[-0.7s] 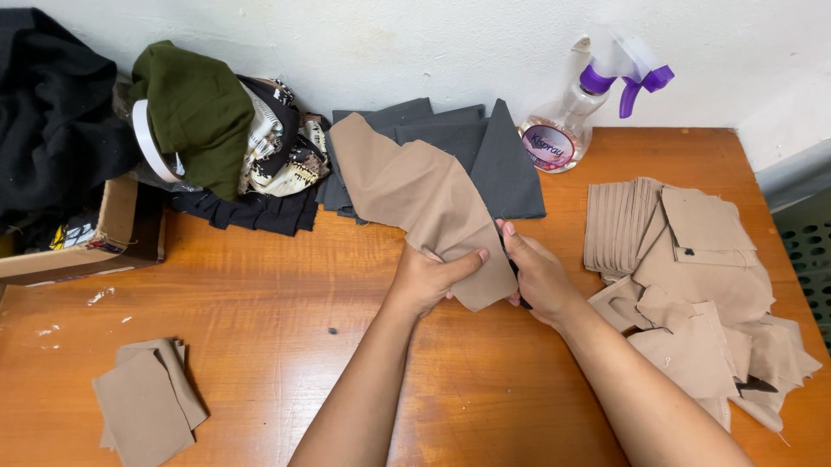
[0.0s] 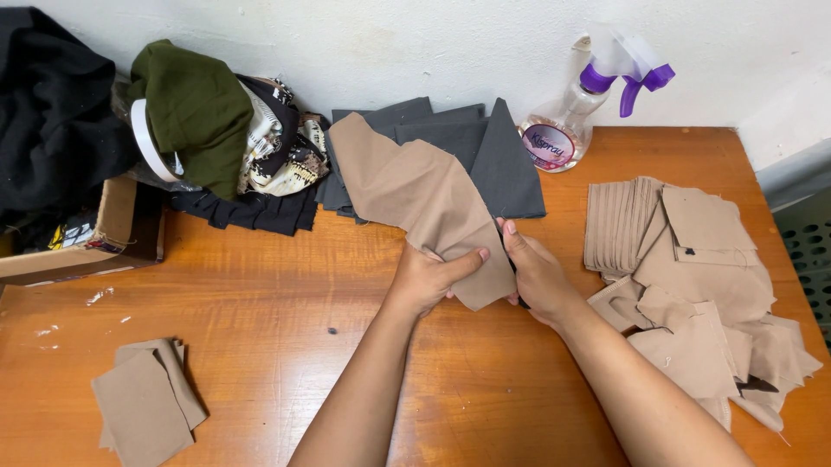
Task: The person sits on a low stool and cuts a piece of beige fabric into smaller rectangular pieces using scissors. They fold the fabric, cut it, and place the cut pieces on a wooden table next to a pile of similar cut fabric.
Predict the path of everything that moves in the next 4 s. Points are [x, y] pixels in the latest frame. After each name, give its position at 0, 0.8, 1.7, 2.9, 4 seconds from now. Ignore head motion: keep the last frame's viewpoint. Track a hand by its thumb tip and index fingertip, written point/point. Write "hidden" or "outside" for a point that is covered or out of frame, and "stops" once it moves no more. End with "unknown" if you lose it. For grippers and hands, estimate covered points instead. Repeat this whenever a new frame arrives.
left hand: [487, 256]/[476, 233] [489, 255]/[477, 232] [489, 264]/[478, 229] [479, 229]/[469, 202] [486, 233]/[428, 206]
right hand: [513, 215]/[491, 263] [511, 215]/[491, 264] [515, 213]/[494, 263] [482, 250]/[490, 252] [496, 241]/[466, 250]

